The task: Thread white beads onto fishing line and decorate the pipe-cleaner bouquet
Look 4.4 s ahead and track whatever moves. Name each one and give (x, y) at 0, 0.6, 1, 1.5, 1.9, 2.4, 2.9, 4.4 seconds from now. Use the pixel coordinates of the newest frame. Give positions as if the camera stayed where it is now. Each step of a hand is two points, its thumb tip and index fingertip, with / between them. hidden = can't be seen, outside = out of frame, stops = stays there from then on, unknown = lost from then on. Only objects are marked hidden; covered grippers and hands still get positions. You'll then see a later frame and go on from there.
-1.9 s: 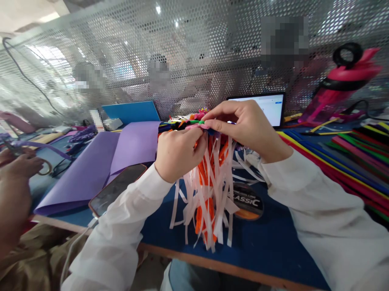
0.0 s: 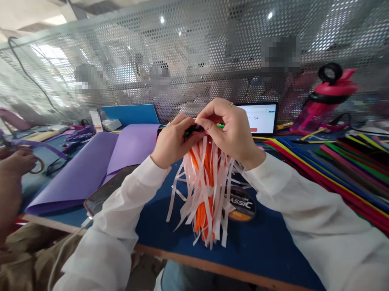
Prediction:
left hand: (200, 135)/(199, 130) (182, 139)/(177, 140) (192, 137)/(198, 135) (206, 127)/(212, 130) (208, 131)/(212, 133) (210, 135)/(214, 137) (210, 131)/(214, 136) (216, 135)/(216, 138)
right hand: (197, 118)/(200, 125) (209, 117)/(212, 121) (210, 125)/(213, 127) (216, 126)/(215, 129) (212, 139)/(217, 138) (214, 140)/(215, 139) (219, 141)/(220, 142) (221, 134)/(226, 137)

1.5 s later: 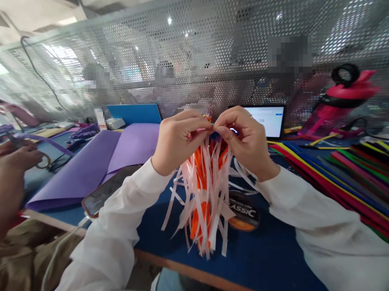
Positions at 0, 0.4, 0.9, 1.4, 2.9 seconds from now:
pipe-cleaner bouquet with orange stems and pale ribbons: (203, 179) (203, 179) (205, 178) (206, 177) (204, 171)
left hand: (208, 129)/(214, 132) (210, 133)/(214, 136) (212, 137)/(217, 140) (213, 133)/(216, 139) (218, 137)/(218, 141)
right hand: (219, 129)/(218, 131) (214, 142)/(220, 141) (216, 142)/(218, 142) (222, 144)/(222, 145) (224, 137)/(230, 141)

